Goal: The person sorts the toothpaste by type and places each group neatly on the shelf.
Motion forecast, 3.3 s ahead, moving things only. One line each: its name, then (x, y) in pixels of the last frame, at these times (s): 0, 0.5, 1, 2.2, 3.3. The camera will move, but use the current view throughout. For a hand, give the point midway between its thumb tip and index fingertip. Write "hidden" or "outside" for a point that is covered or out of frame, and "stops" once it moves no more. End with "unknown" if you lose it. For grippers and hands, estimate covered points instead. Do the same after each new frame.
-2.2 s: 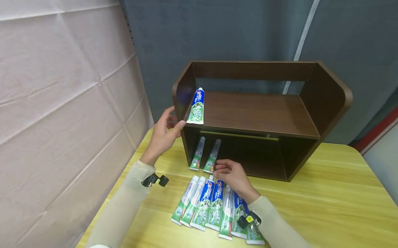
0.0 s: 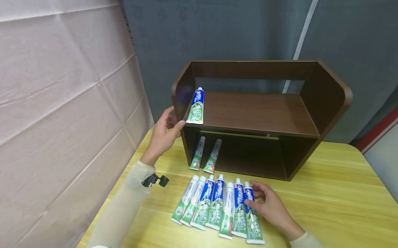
blue and green toothpaste tube: (251, 213) (252, 215) (252, 218) (251, 214) (246, 200)
right hand: (248, 194) (248, 201) (246, 204) (245, 198) (240, 181)

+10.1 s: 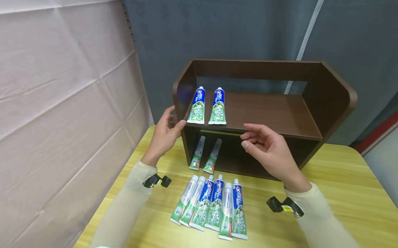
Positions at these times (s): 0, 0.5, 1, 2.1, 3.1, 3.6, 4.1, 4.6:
right hand: (244, 135) (244, 161) (243, 170) (238, 193) (236, 196) (234, 194) (238, 193) (240, 187)

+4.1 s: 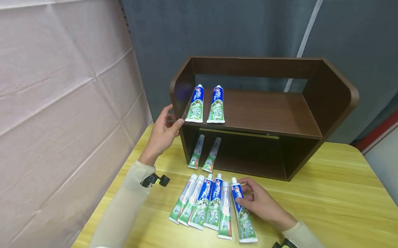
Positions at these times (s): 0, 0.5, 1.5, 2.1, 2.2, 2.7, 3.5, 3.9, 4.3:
blue and green toothpaste tube: (242, 211) (244, 205) (246, 186) (243, 170) (244, 167) (247, 148) (248, 122) (247, 111) (247, 105)
right hand: (237, 192) (239, 186) (244, 163) (244, 147) (245, 143) (249, 123) (250, 99) (250, 89) (250, 84)

